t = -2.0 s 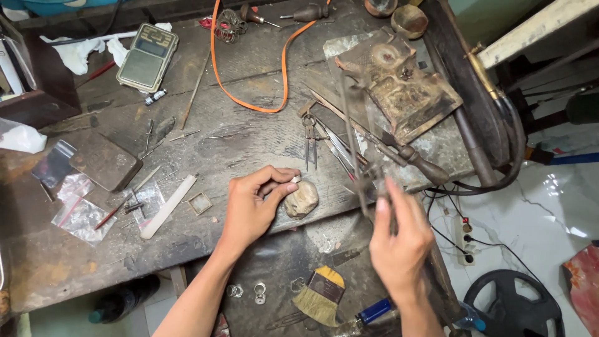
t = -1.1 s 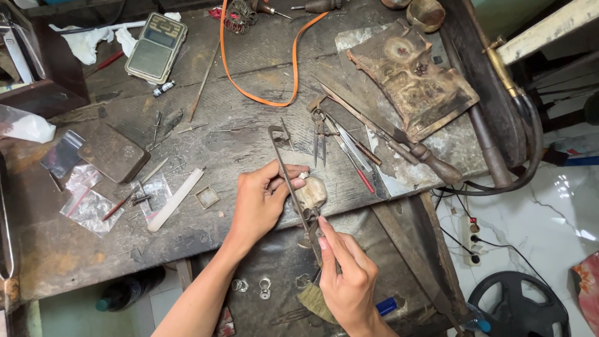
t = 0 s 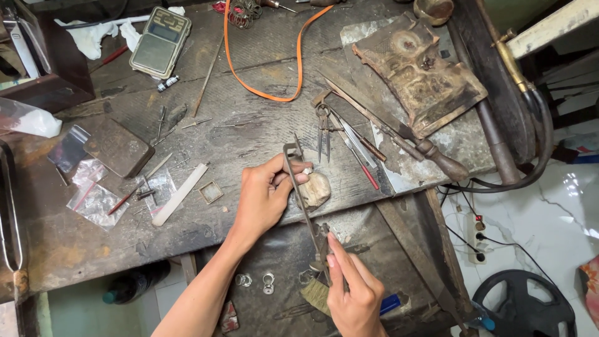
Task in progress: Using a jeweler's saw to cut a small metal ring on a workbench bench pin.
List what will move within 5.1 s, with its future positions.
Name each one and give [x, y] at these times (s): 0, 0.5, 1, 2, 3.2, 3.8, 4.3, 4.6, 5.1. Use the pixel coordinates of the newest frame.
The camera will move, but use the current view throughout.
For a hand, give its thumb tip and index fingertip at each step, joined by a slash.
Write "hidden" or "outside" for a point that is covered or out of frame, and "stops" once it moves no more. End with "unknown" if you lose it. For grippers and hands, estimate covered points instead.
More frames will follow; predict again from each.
jeweler's saw with wooden handle: [314, 233] [311, 216] [311, 221] [310, 215] [353, 226] [358, 224] [359, 226] [355, 223] [346, 220]
left hand: [304, 175]/[308, 169] [303, 177]/[290, 184] [302, 175]/[297, 182] [301, 176]/[293, 183] [306, 171]/[307, 160] [306, 174]/[305, 153] [310, 178]/[310, 166] stops
right hand: [330, 258]/[332, 237] [329, 241]/[327, 221] [328, 248]/[326, 228] [328, 242]/[325, 222] [348, 254]/[349, 234] [349, 254]/[351, 235] [349, 255]/[342, 259] [347, 255]/[341, 257] [338, 252]/[339, 242]

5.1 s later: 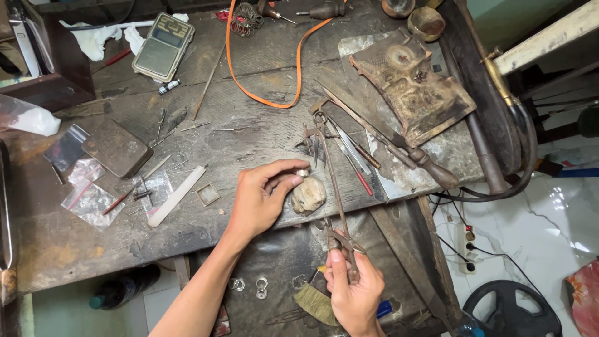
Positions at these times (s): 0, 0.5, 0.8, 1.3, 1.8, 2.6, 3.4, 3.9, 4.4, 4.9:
jeweler's saw with wooden handle: [341, 224] [336, 222] [322, 222] [320, 219] [312, 218] [311, 227] [318, 218] [307, 216] [316, 235] [308, 216]
left hand: [300, 177]/[307, 166] [303, 183]/[297, 182] [302, 182]/[296, 184] [301, 182]/[295, 184] [299, 181]/[289, 187] [297, 181]/[289, 187] [300, 181]/[295, 184] [299, 182]/[289, 188] stops
right hand: [333, 255]/[334, 246] [332, 253]/[335, 234] [329, 249]/[329, 229] [325, 244]/[327, 225] [325, 246]/[324, 224] [327, 253]/[323, 234] [323, 242]/[324, 219] [322, 242]/[321, 222] [332, 261]/[329, 243] [323, 242]/[320, 221]

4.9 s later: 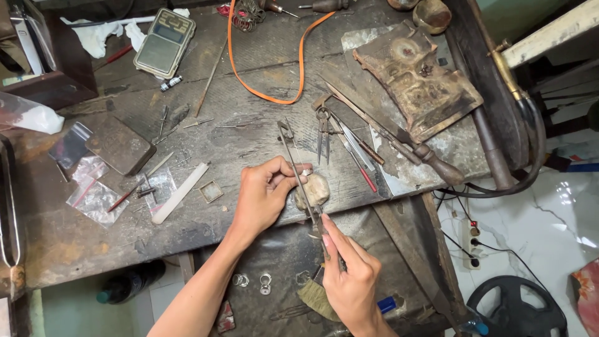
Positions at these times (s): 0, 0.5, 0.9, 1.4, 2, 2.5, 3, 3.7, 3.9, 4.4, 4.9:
jeweler's saw with wooden handle: [312, 213] [312, 221] [329, 235] [375, 217] [377, 218] [392, 170] [384, 158] stops
small silver ring: [307, 171] [308, 172] [307, 172] [303, 168] [305, 167] [305, 169] [306, 170] [323, 186] [328, 190] [340, 204] [343, 203]
left hand: [301, 178]/[292, 186] [303, 178]/[295, 184] [305, 180]/[297, 184] [307, 175]/[305, 162] [305, 176]/[303, 153] [307, 177]/[305, 152] [307, 178]/[299, 154] [320, 193]/[315, 170] [325, 196]/[317, 166] [339, 205]/[340, 179] [330, 193]/[330, 174]
right hand: [327, 239]/[324, 219] [328, 247]/[325, 228] [338, 264]/[339, 242] [372, 243]/[384, 222] [373, 247]/[385, 224] [406, 202]/[426, 186] [416, 186]/[421, 173] [342, 209]/[340, 204] [339, 209]/[347, 205] [341, 209]/[342, 208] [345, 209]/[347, 209]

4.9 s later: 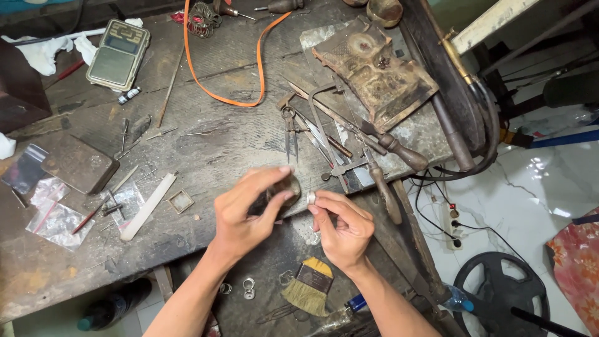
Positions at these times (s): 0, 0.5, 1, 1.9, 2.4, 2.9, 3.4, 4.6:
jeweler's saw with wooden handle: [351, 154] [351, 154] [351, 154] [351, 154] [351, 154] [351, 154] [353, 156] [361, 119]
small silver ring: [311, 198] [307, 199] [308, 199] [307, 198] [308, 197] [300, 191] [273, 187] [242, 195]
left hand: [294, 189]/[290, 171] [304, 202]/[305, 180] [306, 206]/[305, 177] [305, 202]/[297, 175] [303, 202]/[295, 173] [297, 198]/[271, 157] [274, 194]/[247, 142] [318, 282]/[329, 261]
right hand: [314, 204]/[316, 203] [318, 205]/[311, 203] [315, 208]/[310, 204] [314, 205]/[310, 201] [314, 206]/[310, 200] [313, 206]/[311, 226] [371, 180]/[381, 165] [360, 133]/[364, 110]

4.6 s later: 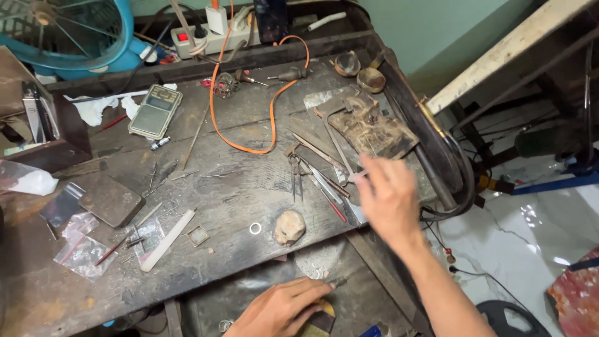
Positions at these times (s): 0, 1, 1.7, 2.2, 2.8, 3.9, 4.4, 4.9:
metal spring dividers: [296, 175] [308, 238] [303, 228] [302, 229] stops
left hand: [322, 307]/[331, 288] [306, 265]/[322, 255] [298, 249]/[316, 253] [301, 252]/[315, 259] [302, 250]/[308, 268] [306, 254]/[312, 267] [305, 252]/[312, 266] [304, 252]/[309, 269]
right hand: [355, 175]/[358, 156] [319, 239]/[316, 227] [311, 231]/[314, 224] [314, 235]/[314, 225] [314, 237]/[314, 228] [311, 250]/[311, 238] [315, 246]/[308, 240] [314, 243]/[310, 240]

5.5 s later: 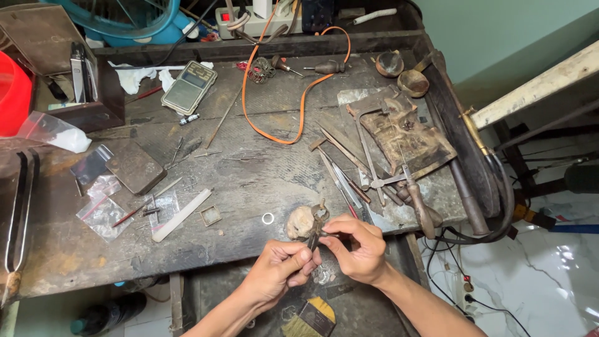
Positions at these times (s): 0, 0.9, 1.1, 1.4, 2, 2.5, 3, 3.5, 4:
left hand: [312, 250]/[316, 268] [315, 253]/[317, 271] [313, 253]/[316, 271] [314, 253]/[317, 269] [315, 253]/[320, 268] [301, 233]/[331, 247] [314, 254]/[325, 265] [312, 251]/[310, 273] [313, 253]/[319, 270]
right hand: [322, 237]/[327, 230] [328, 239]/[322, 239] [325, 238]/[322, 238] [321, 241]/[323, 237] [324, 242]/[319, 242] [321, 231]/[326, 235] [320, 239]/[319, 238] [323, 234]/[324, 230] [325, 237]/[323, 236]

